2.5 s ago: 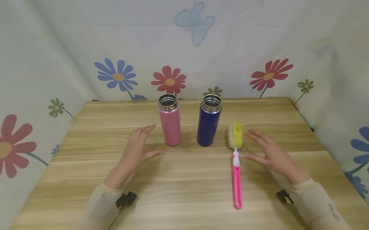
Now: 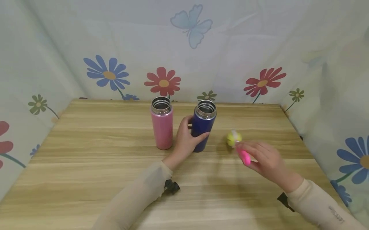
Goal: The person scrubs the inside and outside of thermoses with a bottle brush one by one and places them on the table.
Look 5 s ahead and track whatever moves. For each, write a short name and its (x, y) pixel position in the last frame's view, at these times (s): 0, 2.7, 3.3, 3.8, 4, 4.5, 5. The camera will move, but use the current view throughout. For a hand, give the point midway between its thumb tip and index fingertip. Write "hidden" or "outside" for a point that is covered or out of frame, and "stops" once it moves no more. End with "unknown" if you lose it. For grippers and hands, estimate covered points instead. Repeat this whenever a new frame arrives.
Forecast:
dark blue thermos: (202, 127) (195, 160) stops
bottle brush with pink handle and yellow sponge head: (240, 148) (218, 111) (202, 137) (201, 139) (205, 130) (210, 120) (212, 113)
left hand: (198, 123) (191, 155) stops
right hand: (235, 153) (224, 93) (201, 126) (198, 127) (204, 118) (210, 105) (213, 96)

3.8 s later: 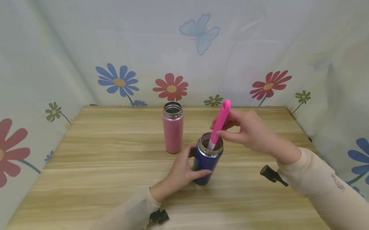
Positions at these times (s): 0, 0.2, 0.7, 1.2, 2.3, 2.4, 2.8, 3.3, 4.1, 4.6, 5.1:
bottle brush with pink handle and yellow sponge head: (214, 141) (218, 132) (223, 122) (226, 115) (210, 149) (209, 148) (210, 147) (217, 135) (218, 134) (211, 146) (210, 148)
right hand: (211, 129) (217, 121) (223, 108) (227, 99) (206, 140) (204, 143) (206, 137) (215, 122) (216, 121) (207, 137) (205, 140)

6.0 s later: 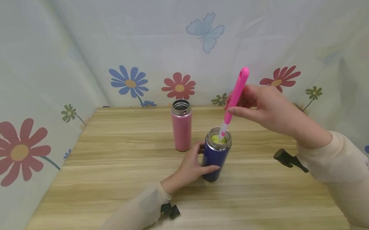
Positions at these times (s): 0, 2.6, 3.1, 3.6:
bottle brush with pink handle and yellow sponge head: (227, 121) hidden hidden (231, 89)

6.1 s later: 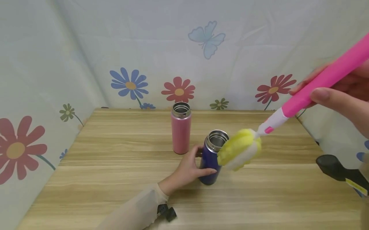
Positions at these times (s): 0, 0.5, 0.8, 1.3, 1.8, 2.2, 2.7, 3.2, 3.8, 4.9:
bottle brush with pink handle and yellow sponge head: hidden hidden hidden (252, 93) (275, 100) (294, 115) (290, 142) (269, 151) (256, 159) (265, 156)
left hand: (207, 158) (209, 156) (208, 155) (207, 158) (206, 157) (201, 150) (203, 136) (211, 140) stops

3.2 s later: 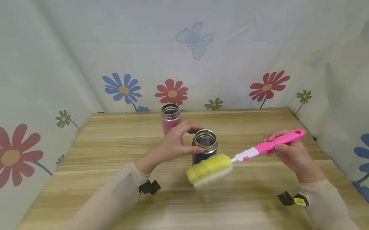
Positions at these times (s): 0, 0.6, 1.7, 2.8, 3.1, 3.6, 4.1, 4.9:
bottle brush with pink handle and yellow sponge head: (258, 149) (246, 158) (255, 154) (261, 151) (263, 150) (256, 153) (250, 156) (244, 161)
right hand: (265, 142) (251, 150) (261, 146) (270, 144) (272, 143) (265, 146) (257, 149) (249, 153)

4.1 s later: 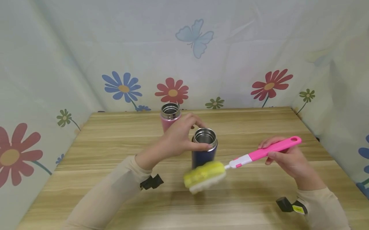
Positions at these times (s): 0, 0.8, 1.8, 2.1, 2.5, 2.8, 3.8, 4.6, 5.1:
bottle brush with pink handle and yellow sponge head: (251, 157) (246, 162) (246, 161) (247, 160) (250, 159) (252, 158) (256, 154) (246, 159) (245, 160)
right hand: (259, 149) (251, 154) (251, 153) (253, 152) (255, 151) (259, 150) (266, 147) (253, 151) (251, 151)

